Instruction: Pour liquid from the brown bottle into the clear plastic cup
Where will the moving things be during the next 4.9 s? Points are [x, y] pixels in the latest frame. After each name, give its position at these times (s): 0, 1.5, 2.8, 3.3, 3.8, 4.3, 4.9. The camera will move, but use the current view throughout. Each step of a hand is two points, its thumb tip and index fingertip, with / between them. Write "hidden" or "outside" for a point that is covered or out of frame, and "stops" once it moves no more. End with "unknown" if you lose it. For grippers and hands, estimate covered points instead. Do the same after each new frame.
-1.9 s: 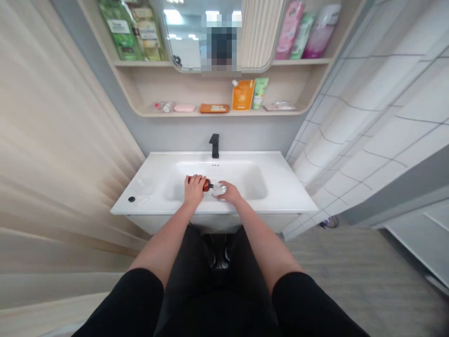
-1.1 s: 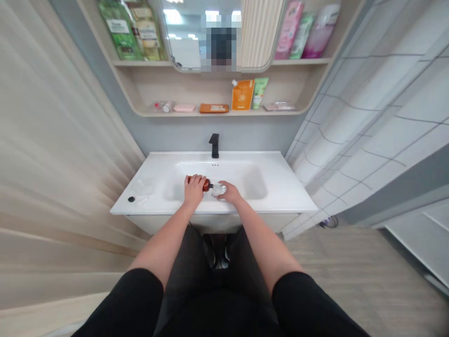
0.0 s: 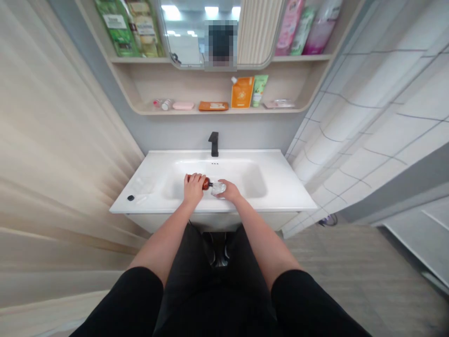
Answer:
brown bottle: [200, 182] [204, 181] hidden [148, 167] stops
clear plastic dispenser bottle: [218, 188] hidden [284, 183] [285, 184] [279, 183] [249, 212] [226, 224]
white pump head with tube: [141, 198] [141, 198] [141, 198] [141, 198] [145, 200] [206, 212] [216, 217]

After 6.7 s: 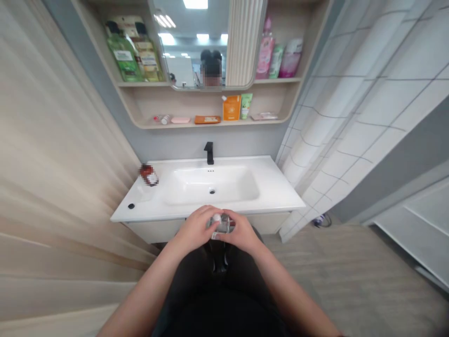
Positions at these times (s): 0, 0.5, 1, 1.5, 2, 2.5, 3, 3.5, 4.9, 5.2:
clear plastic dispenser bottle: [222, 226] [220, 225] [222, 224] [221, 225] [222, 224] [271, 187] [277, 180] stops
white pump head with tube: [216, 219] [217, 216] [220, 217] [219, 217] [219, 217] [272, 184] [277, 178] stops
clear plastic dispenser bottle: [142, 193] [142, 193] [142, 193] [142, 193] [142, 193] [142, 193] [142, 193] [142, 193] [214, 197] [215, 199]
white pump head with tube: [138, 188] [138, 188] [138, 188] [138, 188] [138, 188] [138, 188] [138, 188] [138, 188] [212, 191] [211, 193]
left hand: [214, 225]/[226, 213] [213, 223]/[217, 202] [220, 223]/[217, 204] [222, 222]/[220, 210] [216, 220]/[216, 206] [185, 204]/[185, 203] [186, 204]/[185, 206] [183, 201]/[183, 200] [217, 200]/[216, 190] [211, 192]/[214, 191]
right hand: [216, 237]/[218, 213] [216, 236]/[219, 212] [217, 235]/[220, 212] [218, 237]/[220, 213] [218, 232]/[222, 211] [266, 189]/[279, 184] [273, 180]/[290, 177] [232, 197]/[232, 198] [216, 205]/[213, 188] [214, 206]/[212, 192]

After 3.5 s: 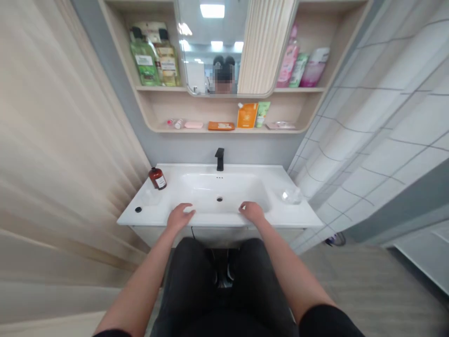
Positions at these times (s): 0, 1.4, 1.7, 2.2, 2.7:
clear plastic dispenser bottle: [151, 197] [224, 208] stops
white pump head with tube: [147, 192] [223, 201] stops
left hand: [191, 209]/[191, 207] [227, 211]/[225, 200] [221, 202]/[224, 201] [225, 210]/[215, 203] [224, 209]/[217, 195]
right hand: [241, 208]/[241, 208] [225, 216]/[222, 197] [223, 217]/[221, 201] stops

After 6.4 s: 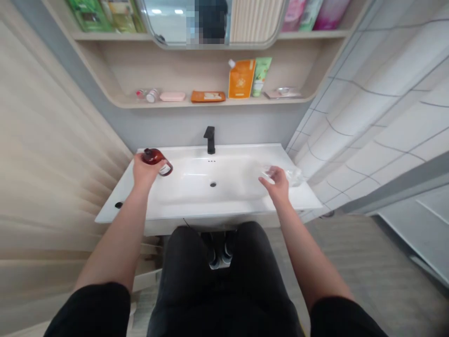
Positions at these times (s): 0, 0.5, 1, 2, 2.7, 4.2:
brown bottle: [159, 162] [201, 176] [203, 182] [200, 181] [199, 179] [197, 178]
clear plastic dispenser bottle: [269, 176] [221, 181] [219, 185] stops
left hand: [165, 162]/[147, 156] [206, 184]/[200, 169] [207, 186]/[204, 173] [202, 185]/[206, 174] [201, 185]/[208, 174] [202, 184]/[210, 174]
right hand: [258, 178]/[269, 170] [220, 188]/[222, 175] [219, 192]/[218, 177] stops

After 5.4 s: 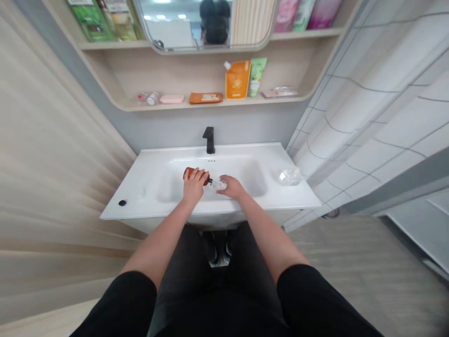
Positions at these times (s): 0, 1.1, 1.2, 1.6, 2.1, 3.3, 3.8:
brown bottle: [197, 176] [198, 174] [199, 173] [199, 172] [200, 170] [201, 167] [202, 165]
left hand: [201, 183]/[209, 173] [202, 180]/[211, 171] [203, 180]/[211, 171] [203, 179]/[213, 170] [204, 177]/[213, 169] stops

